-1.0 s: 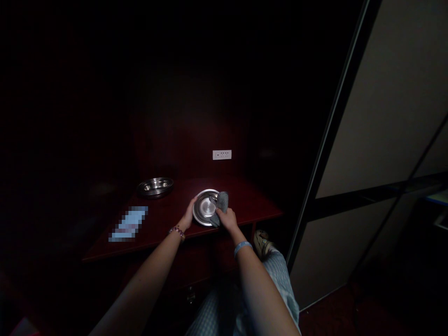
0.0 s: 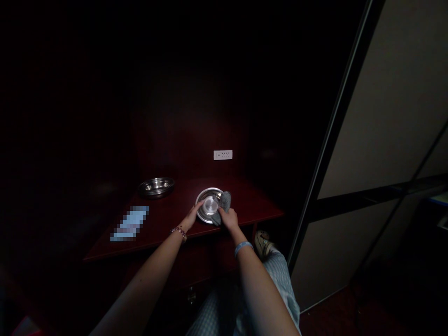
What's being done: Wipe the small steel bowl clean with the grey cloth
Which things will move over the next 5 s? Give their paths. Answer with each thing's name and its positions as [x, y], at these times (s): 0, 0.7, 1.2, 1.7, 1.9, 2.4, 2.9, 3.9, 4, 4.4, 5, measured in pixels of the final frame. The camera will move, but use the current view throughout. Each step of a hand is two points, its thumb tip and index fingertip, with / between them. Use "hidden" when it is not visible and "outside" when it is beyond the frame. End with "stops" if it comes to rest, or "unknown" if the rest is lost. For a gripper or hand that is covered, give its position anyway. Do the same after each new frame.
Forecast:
grey cloth: [223, 205] [223, 205] [221, 206] [223, 204] [223, 203] [224, 201] [225, 201] [226, 200] [226, 200] [229, 198] [236, 198]
right hand: [219, 207]/[220, 211] [218, 207]/[220, 212] [217, 209]/[220, 213] [219, 208]/[221, 209] [221, 206]/[223, 204] [222, 203]/[224, 201] [222, 202]/[224, 201] [223, 199]/[224, 205] [224, 199]/[224, 205] [225, 198]/[226, 203] [235, 198]/[233, 199]

